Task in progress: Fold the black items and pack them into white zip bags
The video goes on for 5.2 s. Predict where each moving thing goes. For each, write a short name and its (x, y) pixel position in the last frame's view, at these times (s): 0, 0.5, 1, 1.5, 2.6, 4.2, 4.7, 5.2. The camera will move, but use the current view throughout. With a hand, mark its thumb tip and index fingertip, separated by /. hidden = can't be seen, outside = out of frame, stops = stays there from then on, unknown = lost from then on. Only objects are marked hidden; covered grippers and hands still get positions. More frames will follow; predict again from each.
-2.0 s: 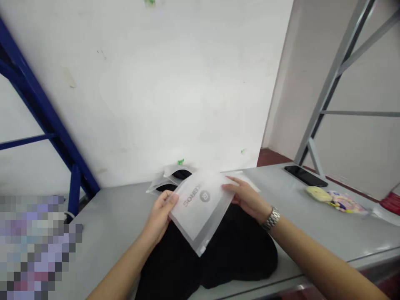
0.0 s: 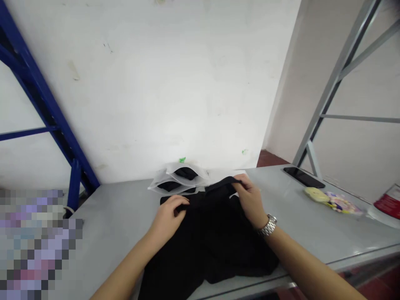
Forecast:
black shorts: (206, 208) (207, 206) (212, 219) (172, 211) (209, 231) (215, 170) (212, 227) (213, 231)
right hand: (233, 180)/(232, 185) (242, 179)/(248, 188) (242, 181)/(234, 187) (214, 286)/(193, 235) (246, 205)/(240, 207) (267, 186)/(264, 179) (262, 214)/(258, 202) (254, 219)/(254, 212)

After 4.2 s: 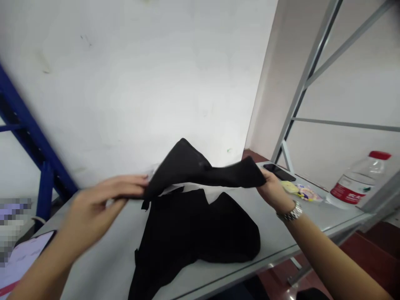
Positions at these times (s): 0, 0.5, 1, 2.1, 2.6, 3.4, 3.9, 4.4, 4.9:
black shorts: (200, 169) (199, 225) (200, 228) (200, 234) stops
black shorts: (174, 173) (174, 173) (174, 173) (174, 173) (174, 173) (181, 190) (193, 200) (191, 208) (185, 206)
white zip bag: (176, 171) (176, 171) (176, 171) (176, 171) (176, 171) (166, 186) (129, 168) (206, 174) (224, 176)
right hand: (246, 182)/(244, 176) (243, 208)/(240, 197) (237, 213)/(237, 207) (241, 207)/(237, 192) (215, 194)/(206, 189) (187, 184)/(176, 178) (203, 199)/(194, 186) (228, 169)/(226, 166) (205, 202)/(194, 179)

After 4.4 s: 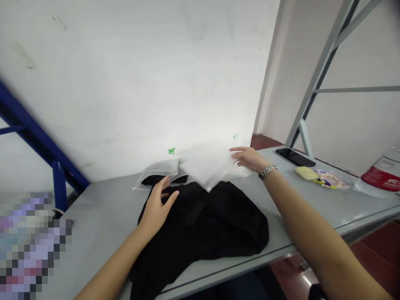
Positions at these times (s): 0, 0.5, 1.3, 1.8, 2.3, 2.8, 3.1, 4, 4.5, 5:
black shorts: (191, 200) (184, 198) (186, 188) (159, 204) (157, 185) (169, 153) (201, 220) (193, 215) (177, 186) (195, 157)
white zip bag: (208, 163) (223, 165) stops
left hand: (176, 193)/(172, 177) (171, 188)/(169, 184) (190, 210)/(174, 177) unknown
right hand: (231, 157)/(230, 153) (203, 194)/(192, 170) (205, 178)/(192, 173) (194, 200)/(187, 180) (213, 157)/(215, 160) (238, 141)/(228, 141) (264, 223)/(254, 221) (236, 167)/(235, 171) (284, 123)/(278, 126) (281, 146)/(284, 148)

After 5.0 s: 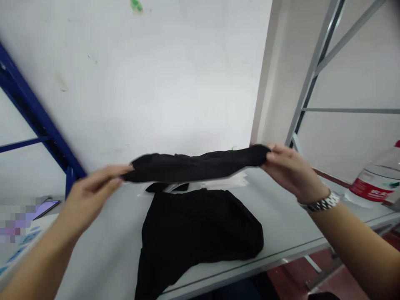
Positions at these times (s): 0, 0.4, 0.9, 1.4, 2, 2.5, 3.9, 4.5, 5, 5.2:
black shorts: (197, 166) (201, 232) stops
black shorts: (181, 187) (181, 187) (181, 187) (175, 185) (188, 184) (214, 165) (195, 191) (200, 198) (212, 170) (196, 197)
white zip bag: (190, 177) (190, 177) (190, 177) (182, 172) (186, 172) (195, 167) (214, 174) stops
left hand: (125, 183)/(131, 177) (148, 228)/(149, 223) (156, 205)/(156, 201) (150, 192)/(149, 184) (156, 185)/(161, 181) (175, 200)/(177, 193) (190, 228)/(179, 187) (193, 235)/(196, 216) (172, 196)/(177, 191) (183, 206)/(193, 205)
right hand: (265, 158)/(268, 159) (246, 203)/(244, 209) (216, 180)/(215, 184) (182, 184)/(177, 181) (197, 196)/(200, 194) (222, 161)/(226, 169) (205, 175)/(199, 179) (206, 174)/(201, 173) (235, 132)/(237, 140) (205, 151)/(209, 158)

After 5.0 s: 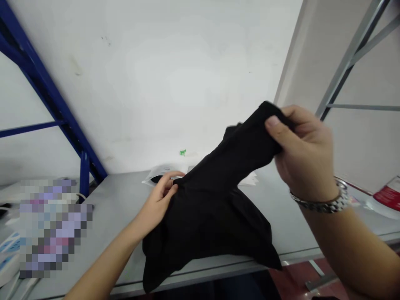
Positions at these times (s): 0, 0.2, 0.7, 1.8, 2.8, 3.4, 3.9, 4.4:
black shorts: (228, 163) (209, 190) (224, 210) (205, 226) stops
black shorts: (157, 178) (157, 178) (157, 178) (157, 178) (165, 160) (199, 199) (195, 194) (206, 210)
white zip bag: (164, 172) (164, 172) (164, 172) (164, 172) (171, 175) (178, 173) stops
left hand: (182, 186)/(186, 181) (193, 197)/(202, 197) (164, 212)/(166, 206) (170, 207)/(173, 205) (159, 186)/(160, 175) (188, 213)/(187, 197) (144, 177)/(148, 178) (160, 181)/(165, 189)
right hand: (259, 123)/(260, 132) (222, 142)/(225, 150) (265, 126)/(267, 129) (224, 204)/(219, 208) (180, 152)/(178, 153) (218, 221)/(217, 207) (244, 172)/(242, 172) (247, 177)/(241, 183)

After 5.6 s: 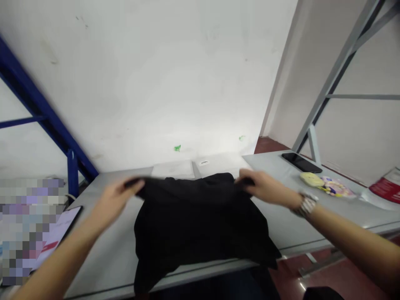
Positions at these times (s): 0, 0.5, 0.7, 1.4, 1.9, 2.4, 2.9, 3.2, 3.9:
black shorts: (194, 193) (190, 166) (197, 211) (196, 215) (196, 214) (202, 213) (199, 218) (197, 220) (196, 216)
left hand: (143, 182)/(148, 178) (132, 195)/(142, 187) unknown
right hand: (244, 186)/(239, 186) (250, 175)/(237, 173) (254, 214)/(243, 214) (241, 206)/(249, 209) (236, 187)/(233, 186) (255, 218)/(247, 196) (254, 202)/(258, 207) (229, 191)/(233, 197) (210, 215)/(222, 208)

